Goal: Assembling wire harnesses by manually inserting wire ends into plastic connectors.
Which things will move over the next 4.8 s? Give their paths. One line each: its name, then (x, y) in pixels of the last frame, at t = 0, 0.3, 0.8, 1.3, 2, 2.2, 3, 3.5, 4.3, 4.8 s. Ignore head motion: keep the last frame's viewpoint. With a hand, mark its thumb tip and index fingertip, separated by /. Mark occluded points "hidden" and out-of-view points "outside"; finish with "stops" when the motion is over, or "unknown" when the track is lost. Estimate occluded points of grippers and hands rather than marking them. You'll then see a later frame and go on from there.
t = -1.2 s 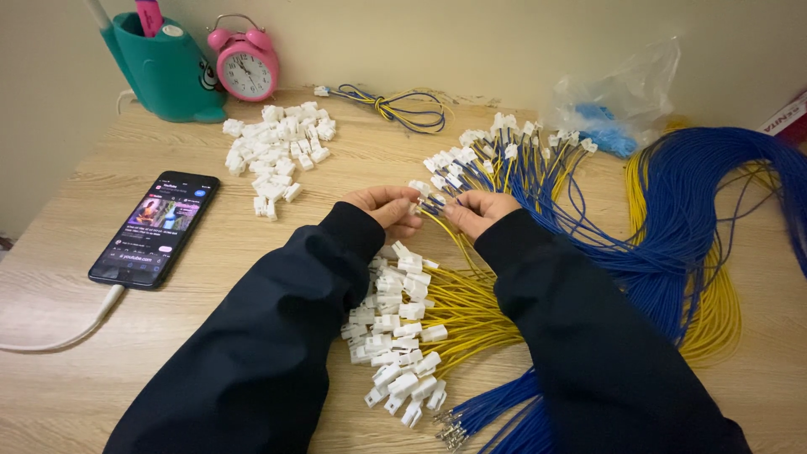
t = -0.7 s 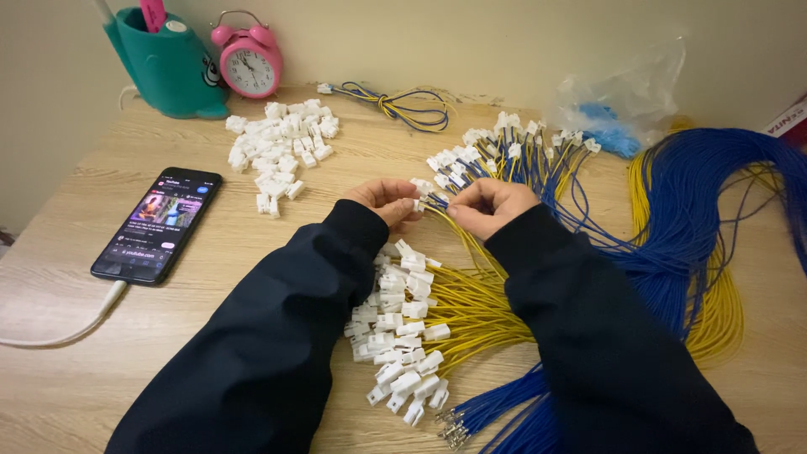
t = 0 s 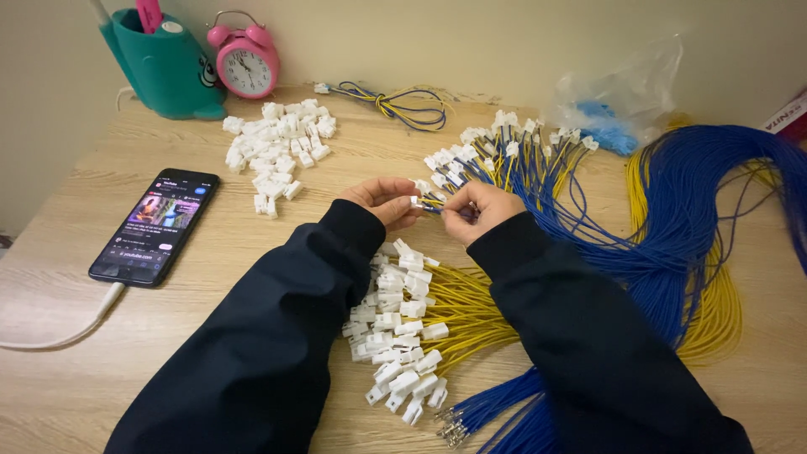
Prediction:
left hand: (410, 203)/(411, 188) (411, 202)/(412, 187) (413, 206)/(415, 189) (417, 207)/(419, 191) (415, 207)/(417, 192) (416, 210)/(416, 191) (415, 206)/(414, 190) (413, 203)/(416, 195) (417, 206)/(418, 196) (416, 203)/(396, 206)
right hand: (444, 214)/(446, 206) (445, 214)/(447, 206) (443, 214)/(446, 209) (441, 214)/(441, 210) (433, 219)/(439, 214) (437, 216)/(441, 213) (435, 214)/(438, 210) (437, 214)/(442, 208) (436, 206)/(440, 206) (427, 256)/(434, 244)

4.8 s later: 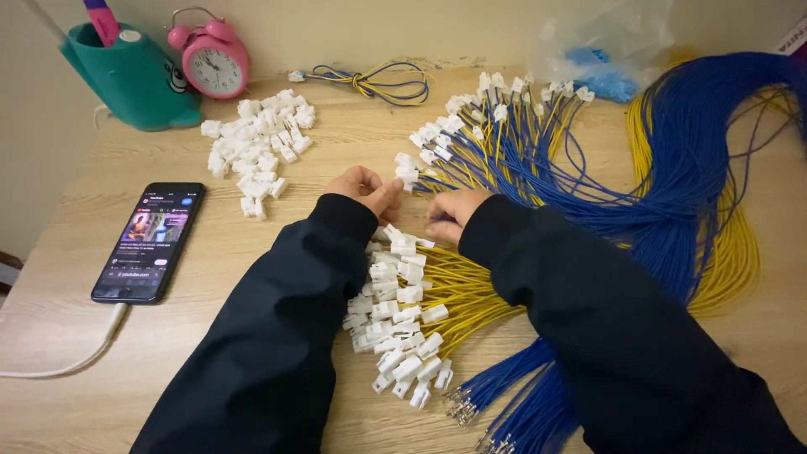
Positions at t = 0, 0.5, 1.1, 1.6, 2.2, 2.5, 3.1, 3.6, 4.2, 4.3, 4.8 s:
white connector with yellow wire: hidden (393, 196) (400, 190) (401, 188) (400, 188) (401, 188) (404, 188) (405, 188) (408, 191) stops
blue wire with metal terminal: hidden hidden (441, 190) (430, 193) (428, 196) (429, 192) (427, 192) (429, 195) (427, 198) stops
left hand: (404, 181)/(385, 187) (389, 171)/(401, 180) (394, 176)/(405, 179) (394, 171)/(405, 177) (397, 171)/(404, 178) (395, 170)/(403, 177) (399, 173)/(406, 178) (401, 174)/(408, 179) (407, 177)/(410, 179) stops
right hand: (423, 234)/(429, 221) (436, 217)/(443, 207) (444, 191)/(439, 180) (437, 196)/(436, 192) (435, 197)/(437, 196) (440, 198)/(443, 196) (436, 195)/(441, 197) (434, 200)/(446, 203) (428, 200)/(442, 204) (430, 198)/(444, 202) (431, 199)/(435, 207)

